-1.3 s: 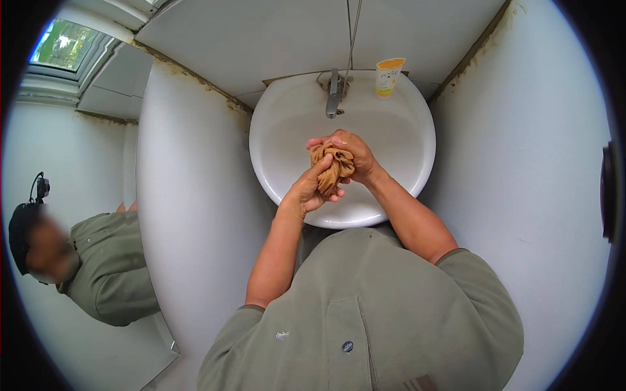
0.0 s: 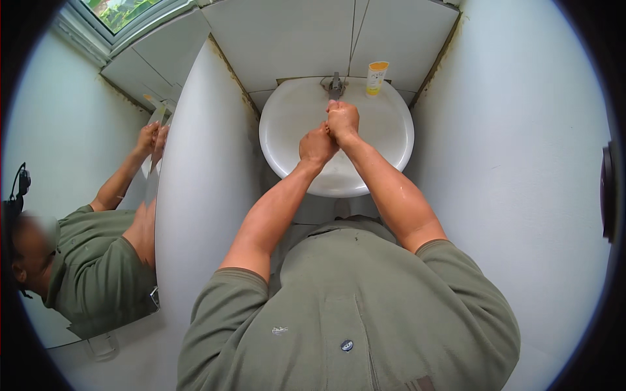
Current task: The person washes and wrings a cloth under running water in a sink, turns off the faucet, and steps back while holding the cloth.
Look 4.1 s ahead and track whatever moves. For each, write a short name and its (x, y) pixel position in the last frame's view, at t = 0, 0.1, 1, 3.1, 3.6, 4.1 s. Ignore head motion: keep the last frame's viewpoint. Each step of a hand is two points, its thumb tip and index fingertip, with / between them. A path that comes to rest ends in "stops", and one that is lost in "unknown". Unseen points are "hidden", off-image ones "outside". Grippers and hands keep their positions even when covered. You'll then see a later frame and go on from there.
orange-brown cloth: (326, 135) (325, 134) (311, 165) (296, 311) (282, 310) (282, 327)
left hand: (338, 136)/(329, 134) (332, 136)/(323, 135) (318, 172)/(298, 158) (295, 318)/(294, 310) (280, 316)/(279, 309) (278, 331)/(274, 327)
right hand: (329, 103)/(326, 112) (325, 107)/(321, 114) (336, 169)/(327, 157) unknown

